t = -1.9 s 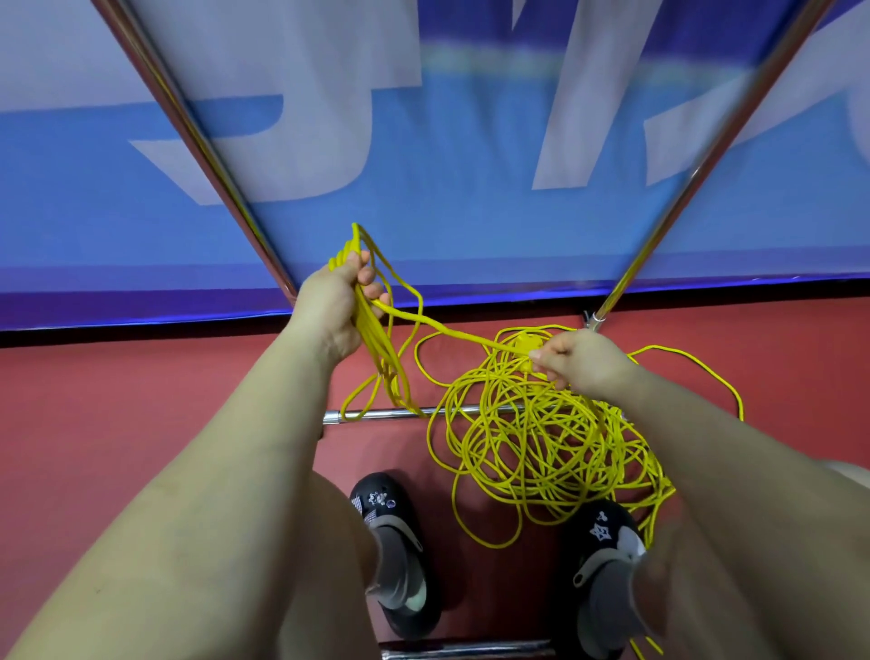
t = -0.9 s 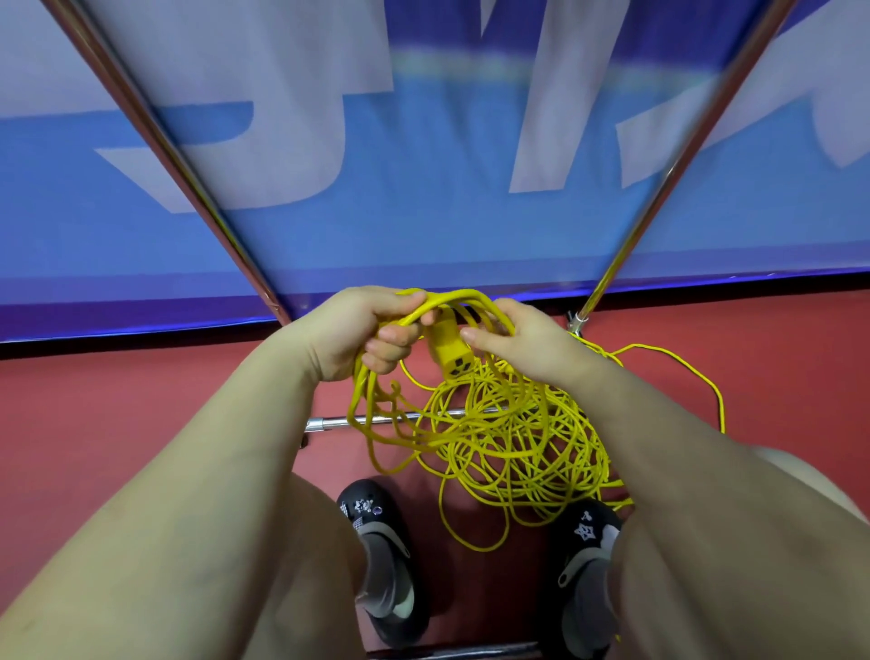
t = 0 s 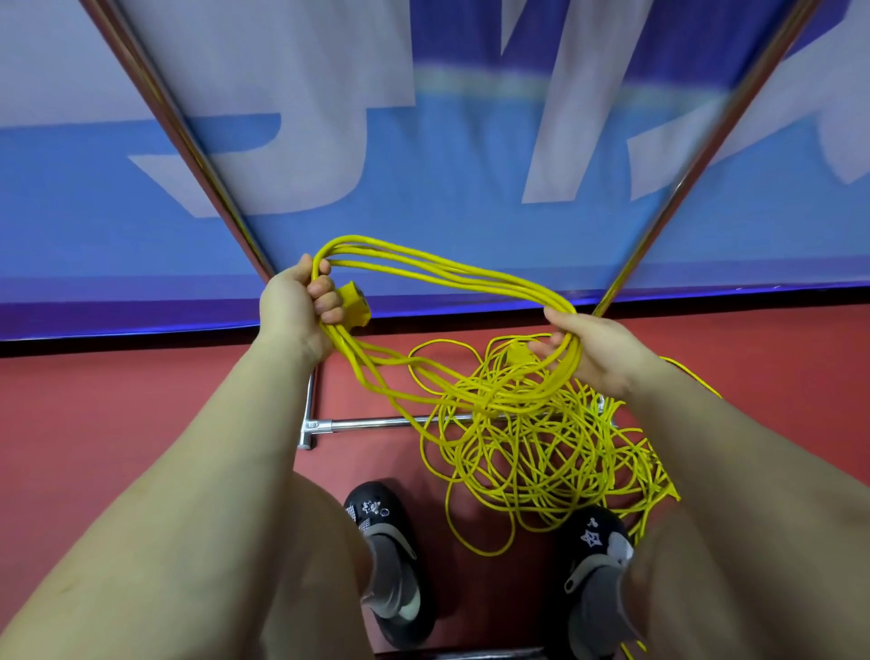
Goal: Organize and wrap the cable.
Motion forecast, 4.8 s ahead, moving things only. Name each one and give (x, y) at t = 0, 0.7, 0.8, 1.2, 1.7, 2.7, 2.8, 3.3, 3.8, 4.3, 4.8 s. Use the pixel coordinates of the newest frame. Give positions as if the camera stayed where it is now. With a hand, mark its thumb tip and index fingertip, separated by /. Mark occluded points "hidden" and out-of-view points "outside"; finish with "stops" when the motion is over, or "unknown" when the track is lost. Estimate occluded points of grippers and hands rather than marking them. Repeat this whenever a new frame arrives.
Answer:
yellow extension cable: (449, 276) (453, 299) (453, 300) (474, 319) (463, 281) (421, 340) (416, 342) (364, 337) (406, 326) (355, 339) (352, 355)
left hand: (314, 258)/(324, 268) (329, 286)/(345, 311) (333, 290)/(348, 316) (344, 319)/(346, 347) (349, 287)/(355, 307) (375, 254)/(390, 265) (367, 252)/(383, 264) (315, 245)/(331, 257) (342, 239)/(357, 251) (304, 242)/(320, 258) (343, 244)/(339, 272)
right hand: (541, 313)/(542, 321) (569, 301)/(593, 324) (577, 302)/(598, 330) (638, 264)/(621, 314) (566, 301)/(571, 332) (429, 358)/(446, 350) (456, 366)/(457, 366) (508, 391)/(508, 364) (404, 381)/(415, 371) (529, 425)/(551, 432) (522, 366)/(527, 368)

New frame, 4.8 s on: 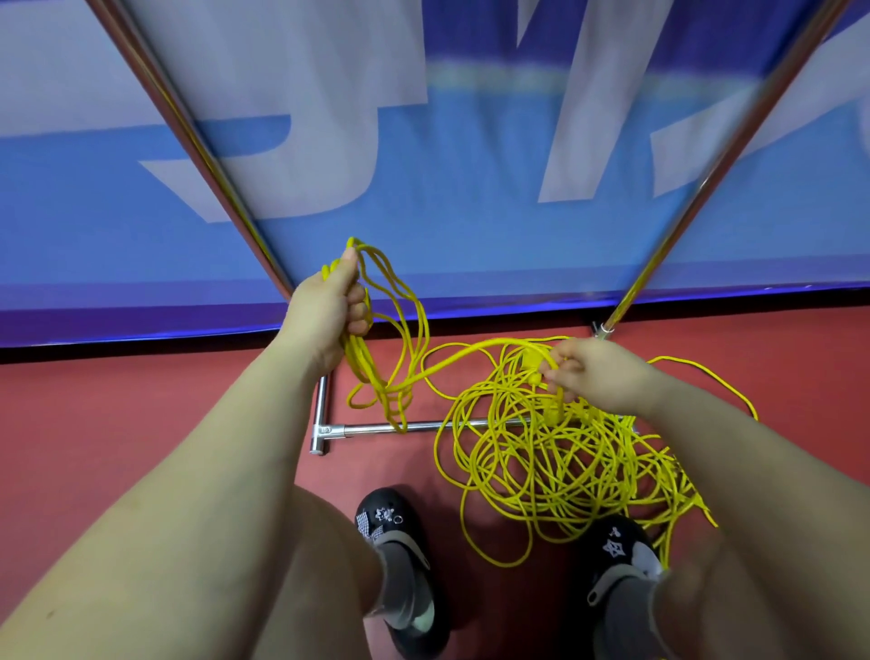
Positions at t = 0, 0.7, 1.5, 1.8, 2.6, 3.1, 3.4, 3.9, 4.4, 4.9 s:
yellow extension cable: (364, 361) (440, 352) (425, 358) (417, 357) (401, 366) (430, 373) (428, 371) (410, 362) (402, 353) (429, 349)
left hand: (354, 246)/(350, 275) (466, 280)/(473, 289) (415, 262)/(431, 280) (409, 257)/(421, 282) (410, 272)/(419, 282) (460, 291)/(473, 307) (460, 292)/(467, 301) (407, 268)/(416, 280) (367, 256)/(394, 262) (392, 262)/(418, 263)
right hand: (541, 371)/(546, 374) (548, 264)/(546, 262) (457, 382)/(453, 364) (443, 375)/(448, 366) (485, 306)/(486, 312) (517, 260)/(510, 263) (505, 276)/(501, 267) (479, 409)/(494, 402) (473, 367)/(466, 363) (488, 304)/(479, 299)

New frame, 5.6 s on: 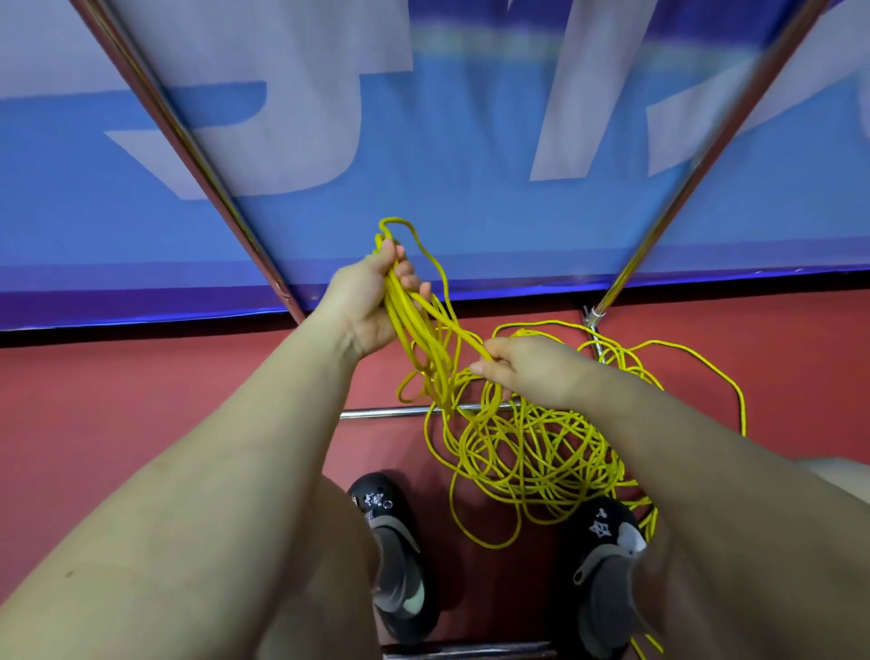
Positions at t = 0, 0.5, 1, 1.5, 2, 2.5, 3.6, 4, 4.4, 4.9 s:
yellow extension cable: (421, 333) (369, 343) (366, 346) (417, 359) (426, 360) (411, 333) (420, 347) (429, 362) (425, 348) (404, 344)
left hand: (394, 239)/(405, 253) (342, 240)/(351, 255) (380, 250)/(375, 272) (453, 287)/(464, 297) (457, 283)/(463, 289) (377, 244)/(392, 252) (452, 280)/(464, 285) (465, 295)/(470, 303) (432, 268)/(443, 279) (396, 253)/(409, 260)
right hand: (469, 368)/(498, 381) (526, 391)/(551, 392) (516, 308)/(509, 317) (539, 242)/(527, 255) (511, 252)/(495, 271) (447, 362)/(449, 346) (548, 256)/(537, 260) (545, 239)/(534, 239) (436, 360)/(442, 367) (476, 374)/(485, 374)

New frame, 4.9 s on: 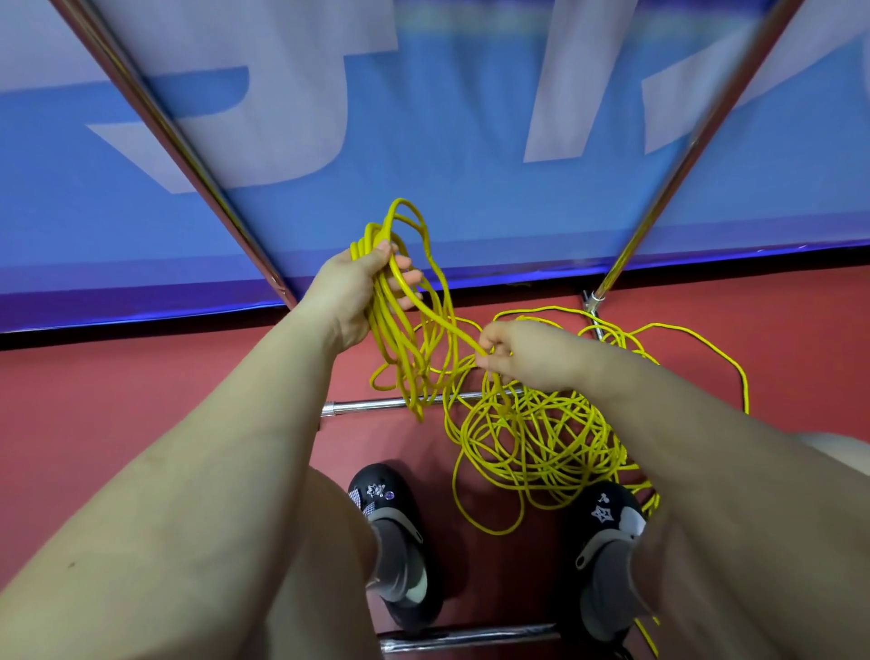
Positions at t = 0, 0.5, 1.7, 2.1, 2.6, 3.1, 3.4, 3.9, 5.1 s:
yellow extension cable: (398, 333) (397, 327) (377, 336) (366, 322) (386, 332) (435, 343) (439, 341) (428, 352) (400, 329)
left hand: (387, 241)/(400, 248) (381, 230)/(399, 234) (357, 238)/(369, 242) (332, 228)/(348, 231) (404, 256)/(412, 260) (470, 282)/(485, 286) (471, 274)/(483, 276) (431, 273)/(445, 280) (429, 275)/(435, 281)
right hand: (472, 361)/(481, 361) (457, 314)/(440, 317) (496, 383)/(515, 382) (490, 333)/(495, 338) (500, 251)/(495, 265) (535, 226)/(524, 234) (560, 200)/(531, 214) (472, 303)/(479, 314) (519, 226)/(500, 229)

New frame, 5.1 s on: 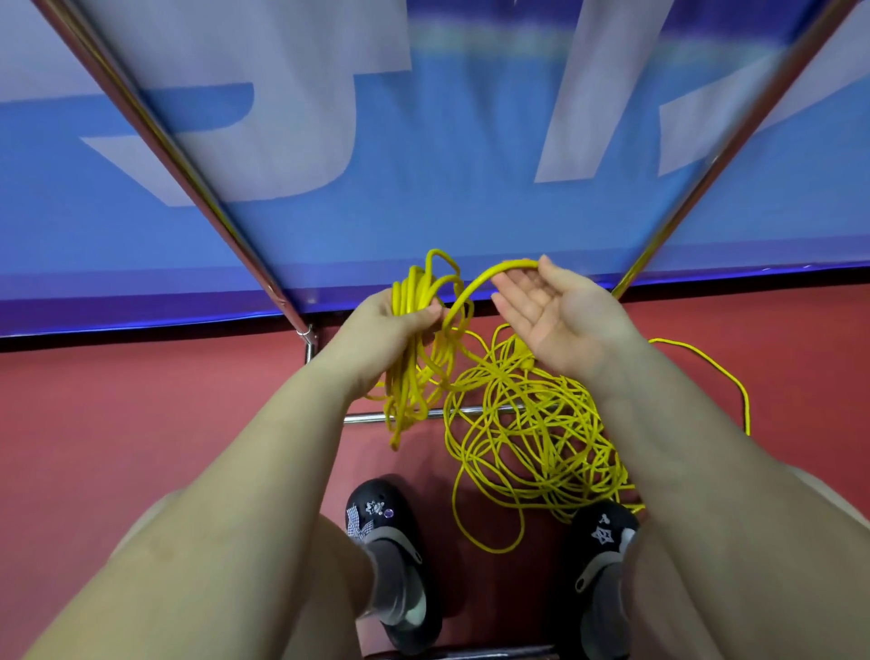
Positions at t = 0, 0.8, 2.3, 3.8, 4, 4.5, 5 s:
yellow extension cable: (408, 361) (408, 349) (445, 367) (427, 355) (426, 347) (401, 334) (399, 333)
left hand: (439, 305)/(445, 310) (401, 274)/(409, 277) (469, 309)/(477, 311) (418, 263)/(444, 280) (409, 254)/(433, 268) (369, 240)/(380, 231) (384, 238)/(394, 236)
right hand: (535, 257)/(514, 262) (461, 382)/(455, 360) (516, 275)/(511, 271) (480, 365)/(472, 365) (483, 371)/(487, 376) (494, 380)/(514, 384) (511, 282)/(513, 304)

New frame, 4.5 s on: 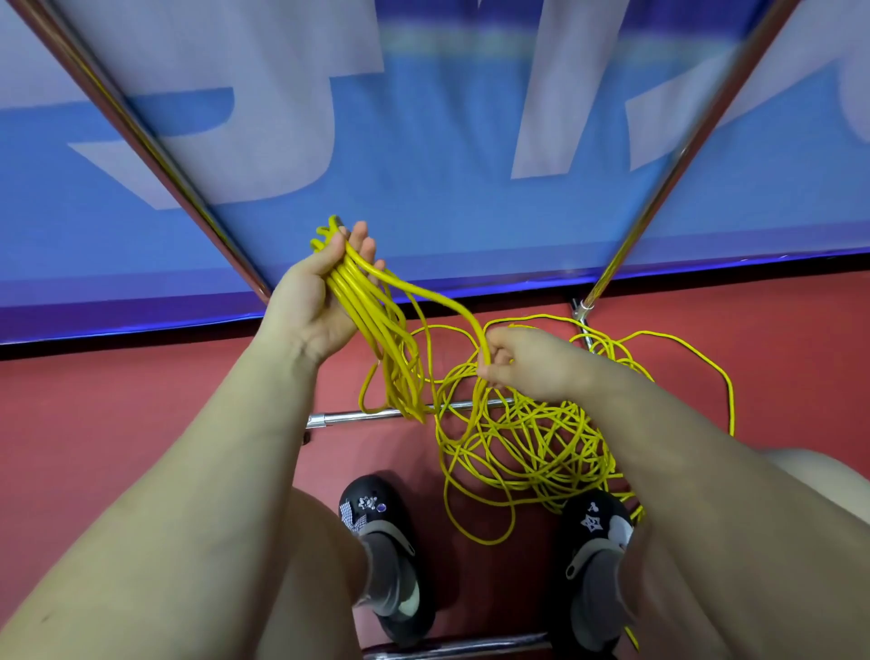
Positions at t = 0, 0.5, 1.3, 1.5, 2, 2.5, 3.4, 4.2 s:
yellow extension cable: (381, 324) (378, 322) (432, 361) (431, 354) (401, 339) (367, 333) (430, 363) (380, 339)
left hand: (347, 234)/(356, 225) (361, 232)/(370, 230) (468, 318)/(476, 312) (451, 299)/(461, 300) (387, 260)/(395, 262) (350, 242)/(361, 249) (452, 310)/(464, 310) (375, 257)/(381, 256)
right hand: (473, 367)/(491, 370) (483, 271)/(485, 291) (522, 251)/(504, 257) (484, 275)/(482, 289) (447, 374)/(474, 380) (463, 327)/(456, 326) (481, 288)/(476, 278) (474, 343)/(472, 343)

